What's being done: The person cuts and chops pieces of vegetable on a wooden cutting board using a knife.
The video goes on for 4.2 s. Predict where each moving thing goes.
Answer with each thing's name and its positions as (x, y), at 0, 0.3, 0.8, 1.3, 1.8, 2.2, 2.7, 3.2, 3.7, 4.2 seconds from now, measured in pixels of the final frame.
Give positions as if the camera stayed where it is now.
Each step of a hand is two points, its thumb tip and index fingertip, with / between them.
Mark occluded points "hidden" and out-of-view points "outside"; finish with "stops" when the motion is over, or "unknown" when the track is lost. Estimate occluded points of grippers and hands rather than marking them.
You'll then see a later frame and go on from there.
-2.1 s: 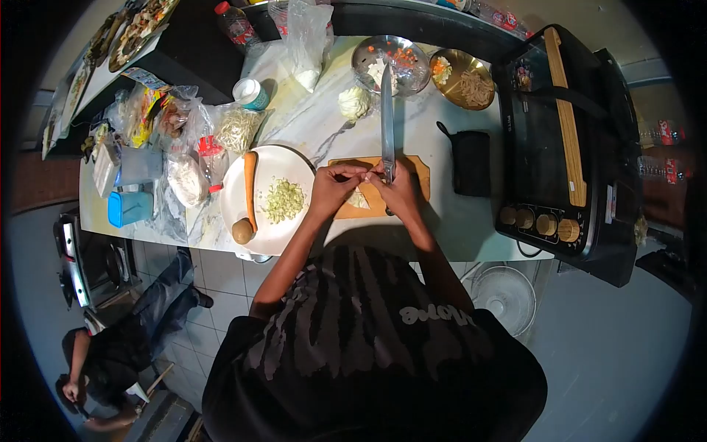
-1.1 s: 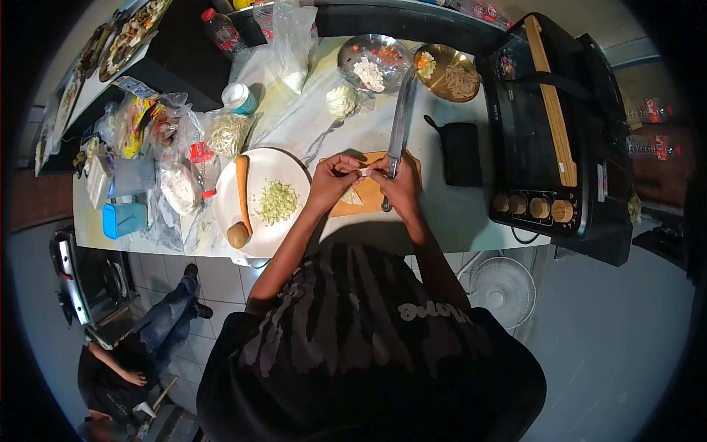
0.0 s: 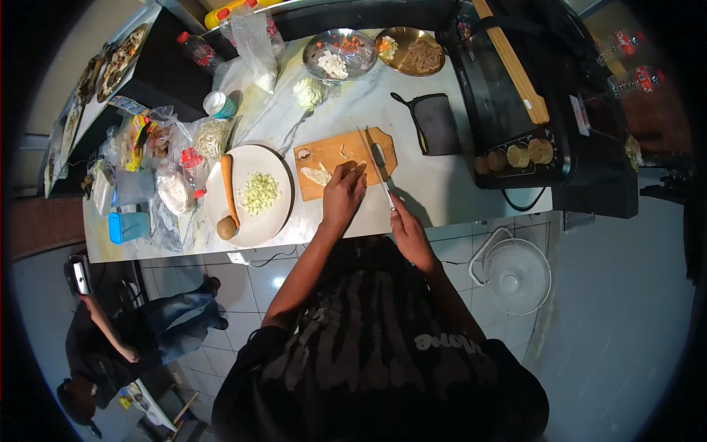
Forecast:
large kitchen knife: (380, 179) (380, 188) (381, 190) (381, 186) (381, 192) (379, 194) (379, 196) (376, 189) stops
left hand: (365, 176)/(363, 165) (363, 177)/(365, 166) (362, 178)/(365, 167) (362, 175)/(363, 167) (360, 176)/(359, 167) (361, 176)/(359, 171) (361, 176)/(359, 171) (362, 178)/(359, 175) (359, 174)/(356, 170) (356, 172)/(347, 156)

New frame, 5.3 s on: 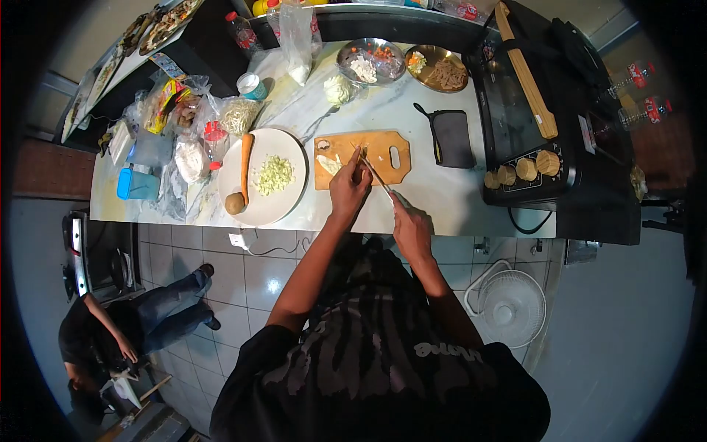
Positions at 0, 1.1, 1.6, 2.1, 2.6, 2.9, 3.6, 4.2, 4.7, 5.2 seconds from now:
large kitchen knife: (381, 182) (384, 189) (390, 182) (389, 183) (385, 184) (382, 182) (380, 176) (396, 184) (389, 194) (345, 187)
left hand: (366, 167)/(357, 141) (364, 169)/(360, 165) (367, 170)/(363, 164) (375, 165)/(374, 159) (375, 165)/(377, 156) (376, 162)/(376, 157) (375, 162)/(376, 159) (370, 172)/(369, 164) (370, 165)/(372, 158) (350, 206)/(333, 173)
right hand: (396, 212)/(393, 195) (394, 210)/(393, 194) (399, 206)/(397, 191) (396, 203)/(397, 190) (391, 209)/(392, 199) (387, 208)/(391, 197) (385, 205)/(388, 193) (405, 206)/(406, 209) (398, 210)/(398, 215) (366, 195)/(367, 205)

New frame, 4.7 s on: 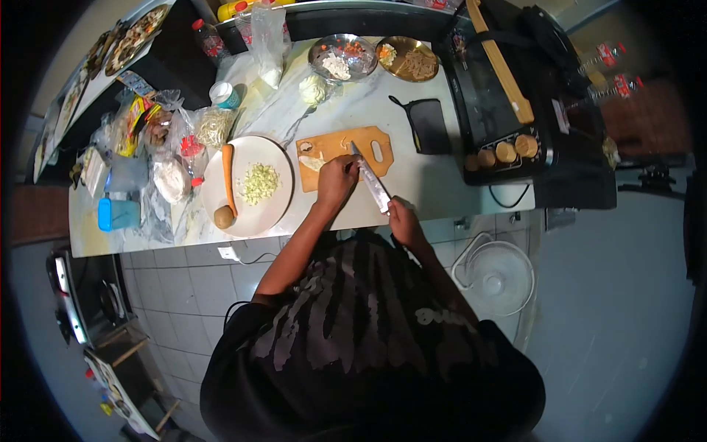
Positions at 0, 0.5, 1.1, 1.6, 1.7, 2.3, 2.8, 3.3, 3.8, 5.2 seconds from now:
large kitchen knife: (376, 188) (334, 186) (309, 194) (407, 162) (410, 168) (377, 144) (367, 137) (350, 118) (371, 151) (362, 166)
pale cabbage leaf strip: (317, 161) (317, 161) (317, 161) (331, 168) (334, 169) (351, 178) (337, 172) (344, 153) hidden (345, 154)
left hand: (356, 162)/(356, 155) (343, 205)/(323, 175) (288, 192)/(254, 183) (348, 146)/(340, 140) (350, 145)/(344, 140) (357, 180)/(357, 177) (327, 169)/(323, 164) (336, 154)/(338, 145) (342, 155)/(347, 139) (344, 153)/(347, 142)
right hand: (387, 202)/(387, 207) (356, 192)/(357, 201) (329, 200)/(330, 196) (415, 184)/(412, 175) (417, 188)/(413, 181) (361, 177)/(372, 169) (351, 168)/(364, 160) (351, 141)/(357, 131) (376, 177)/(381, 158) (370, 197)/(371, 175)

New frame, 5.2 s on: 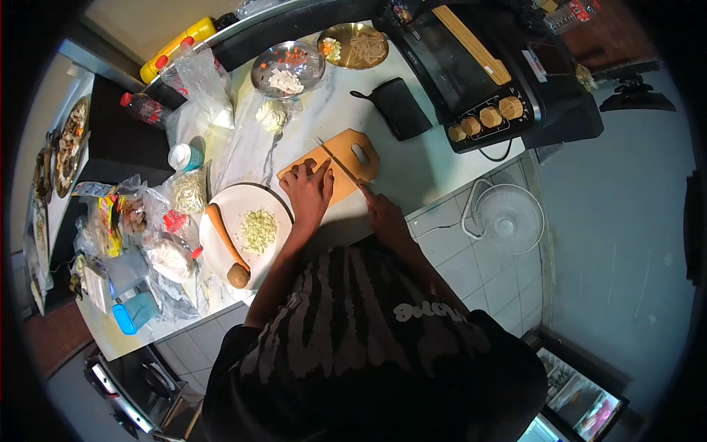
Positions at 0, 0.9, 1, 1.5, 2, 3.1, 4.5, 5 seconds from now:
large kitchen knife: (350, 176) (347, 179) (347, 178) (346, 181) (344, 177) (347, 181) (341, 178) (340, 186)
pale cabbage leaf strip: (328, 167) (321, 168) stops
left hand: (329, 170)/(327, 158) (328, 164)/(324, 160) (327, 162)/(323, 159) (325, 168)/(322, 163) (324, 167)/(321, 162) (322, 167)/(315, 166) stops
right hand: (370, 203)/(363, 181) (367, 203)/(358, 182) (367, 203)/(359, 182) (365, 208)/(356, 187) (365, 204)/(357, 181) (366, 204)/(358, 186) (357, 204)/(352, 186) (356, 208)/(351, 192)

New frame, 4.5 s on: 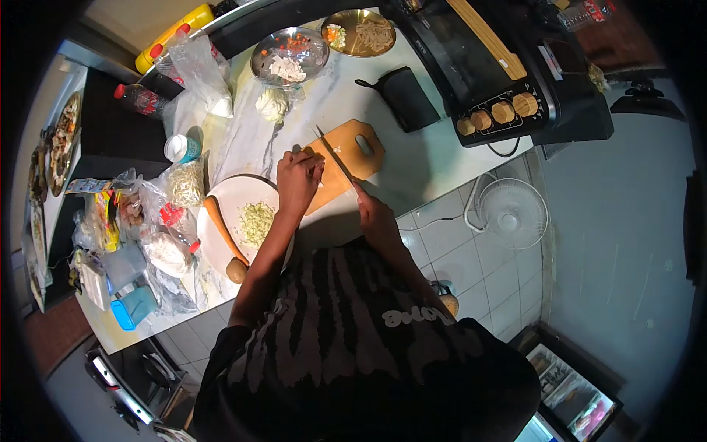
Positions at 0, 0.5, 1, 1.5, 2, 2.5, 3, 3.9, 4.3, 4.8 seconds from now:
pale cabbage leaf strip: (318, 159) (320, 161) (319, 159) (315, 163) (313, 167) (313, 166) (311, 168) stops

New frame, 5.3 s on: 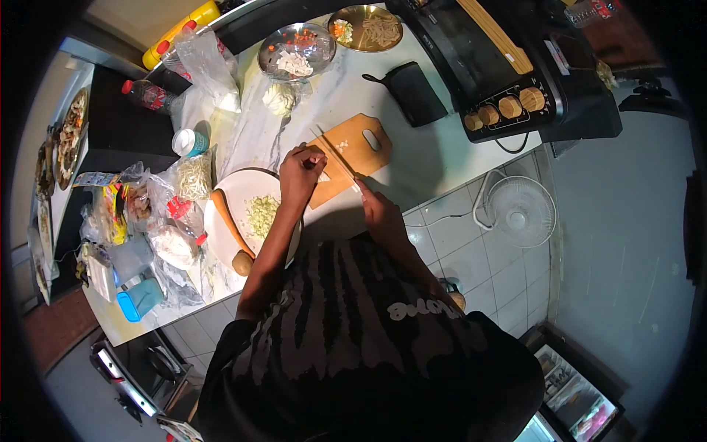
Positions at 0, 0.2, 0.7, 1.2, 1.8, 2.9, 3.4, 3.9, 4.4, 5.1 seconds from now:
large kitchen knife: (346, 166) (344, 174) (344, 176) (342, 175) (344, 172) (346, 169) (345, 172) (341, 178) (345, 171) (374, 161)
pale cabbage leaf strip: (313, 164) (314, 165) (314, 166) (315, 166) (313, 167) (310, 167) (318, 169) hidden hidden (331, 152)
left hand: (323, 158)/(320, 154) (323, 161)/(320, 156) (323, 160)/(321, 154) (322, 162)/(318, 157) (322, 162)/(320, 158) (320, 162)/(311, 159) (317, 168)/(318, 160) (320, 173)/(320, 164) (321, 168)/(318, 163) (331, 156)/(326, 149)
right hand: (365, 196)/(359, 176) (362, 199)/(355, 180) (363, 202)/(356, 182) (359, 201)/(353, 184) (364, 200)/(357, 183) (367, 194)/(360, 175) (363, 199)/(357, 181) (359, 202)/(352, 186) (364, 197)/(358, 177) (387, 176)/(387, 168)

